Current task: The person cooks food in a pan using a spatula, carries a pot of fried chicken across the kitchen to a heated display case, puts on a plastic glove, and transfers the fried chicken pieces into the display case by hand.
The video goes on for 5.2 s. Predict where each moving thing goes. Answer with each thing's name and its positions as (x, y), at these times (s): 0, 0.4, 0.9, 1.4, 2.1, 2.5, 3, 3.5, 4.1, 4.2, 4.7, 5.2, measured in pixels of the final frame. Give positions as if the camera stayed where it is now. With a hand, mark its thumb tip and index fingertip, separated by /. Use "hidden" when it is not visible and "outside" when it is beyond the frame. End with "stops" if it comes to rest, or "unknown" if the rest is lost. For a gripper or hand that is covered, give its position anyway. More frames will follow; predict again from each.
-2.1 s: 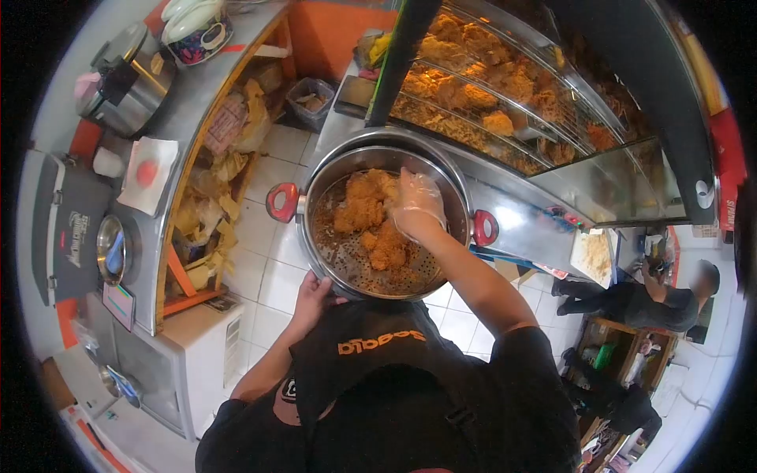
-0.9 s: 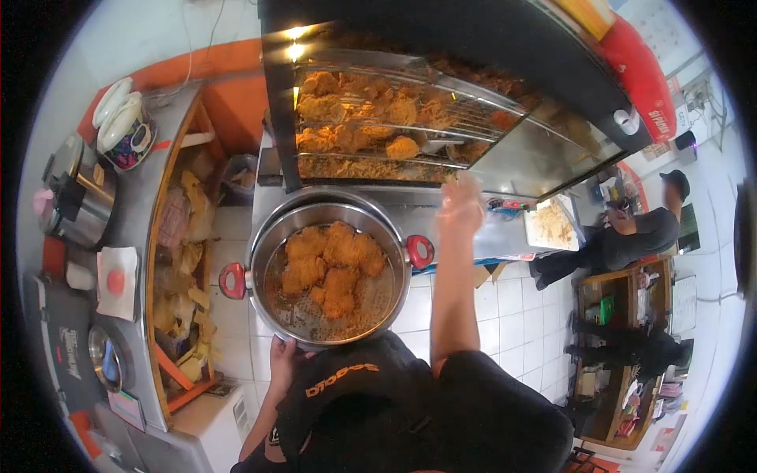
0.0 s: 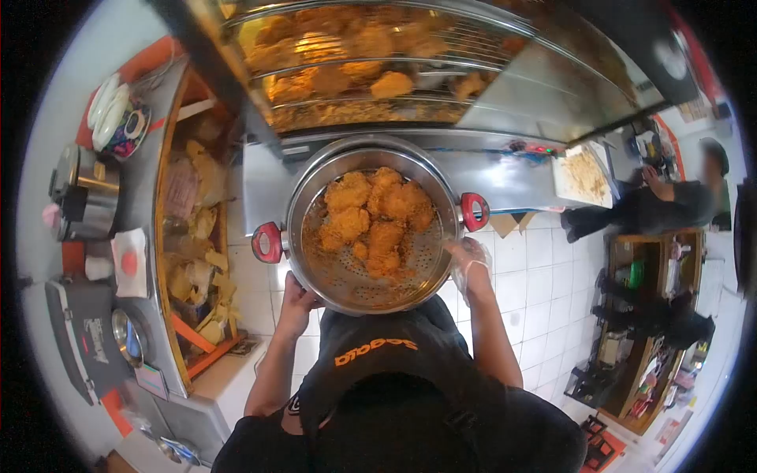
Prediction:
steel steamer pot with red handles: (371, 227) (473, 216) (509, 214) stops
sliding glass door panel: (556, 85) (556, 85) (556, 85) (556, 85) (556, 85) (556, 85) (553, 76) (459, 53) (426, 42) stops
sliding glass door panel: (563, 85) (563, 85) (563, 85) (563, 85) (563, 85) (563, 85) (574, 85) (553, 96) (527, 71) (504, 62) (440, 38) (451, 59)
fried chicken piece: (416, 206) (502, 205) (530, 204) hidden hidden hidden (583, 201) (583, 201) hidden hidden hidden (547, 200)
fried chicken piece: (387, 193) (482, 189) (517, 190) stops
fried chicken piece: (344, 227) (460, 212) (500, 212) stops
fried chicken piece: (348, 193) (465, 183) (504, 185) stops
fried chicken piece: (384, 248) (488, 233) (525, 230) stops
left hand: (317, 286)/(308, 268) (448, 262)/(434, 247) (493, 258)/(480, 245) (608, 192)/(617, 179) (612, 237)/(611, 226) (615, 203)/(621, 190) (541, 103)/(562, 89) (442, 87)/(452, 59) (512, 139)/(519, 108) (509, 146)/(511, 119) (536, 108)/(553, 88) (516, 123)/(539, 95)
right hand: (452, 241)/(454, 236) (608, 222)/(584, 208) (616, 224)/(597, 208) (631, 204)/(612, 188) (639, 197)/(609, 162) (638, 190)/(623, 166) (628, 147)/(613, 134) (597, 116)/(600, 125) (582, 118)/(578, 112) (570, 121)/(562, 108) (513, 141)/(509, 105) (553, 197)/(546, 179)

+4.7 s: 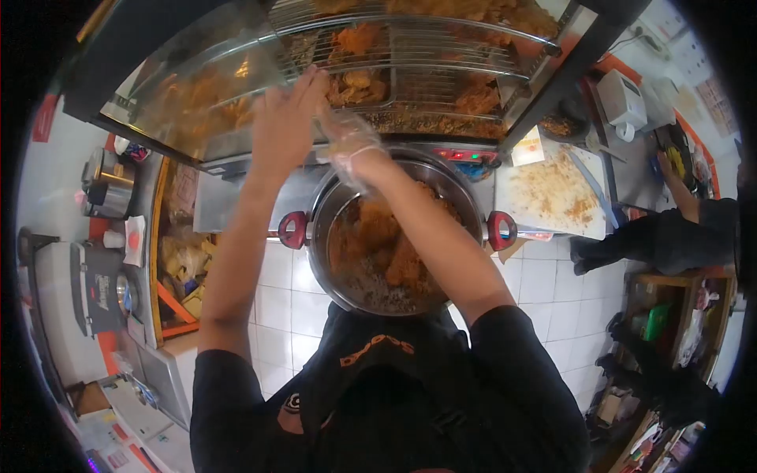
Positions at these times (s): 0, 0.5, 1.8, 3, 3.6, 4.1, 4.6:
sliding glass door panel: (219, 83) (215, 101) (229, 109) stops
fried chicken piece: hidden (445, 223) (315, 3) hidden hidden hidden hidden
fried chicken piece: (419, 206) (419, 206) (419, 206) (425, 220) (413, 192) (270, 21) hidden
left hand: (301, 111)/(322, 76) (282, 136)/(294, 96) (267, 261)/(262, 237) (317, 274)/(318, 269) stops
right hand: (323, 151)/(331, 110) (443, 219)/(440, 194) outside (434, 208)/(433, 195) (403, 175)/(415, 170) outside (334, 7)/(332, 12)

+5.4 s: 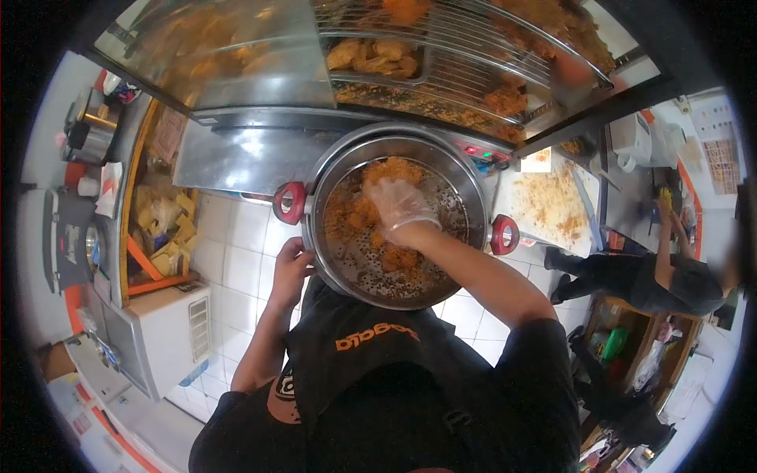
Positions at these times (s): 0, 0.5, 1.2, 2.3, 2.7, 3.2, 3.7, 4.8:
fried chicken piece: (361, 213) (364, 207) (403, 167) outside stops
fried chicken piece: (394, 173) (394, 173) (394, 173) (394, 173) (394, 173) (394, 173) (386, 186) outside
right hand: (386, 213)/(377, 192) (390, 205)/(389, 196) (414, 191)/(406, 172) outside outside (397, 154)/(392, 138) (408, 188)/(400, 168) outside

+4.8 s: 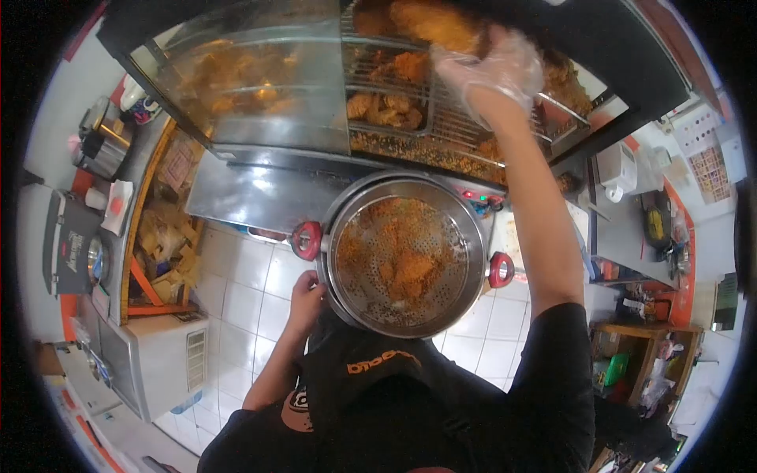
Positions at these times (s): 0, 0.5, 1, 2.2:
fried chicken piece: (435, 24) (389, 30) (389, 30) hidden
right hand: (442, 51)/(498, 26) (437, 35)/(464, 20) (417, 224)/(410, 182) (429, 276)/(414, 253)

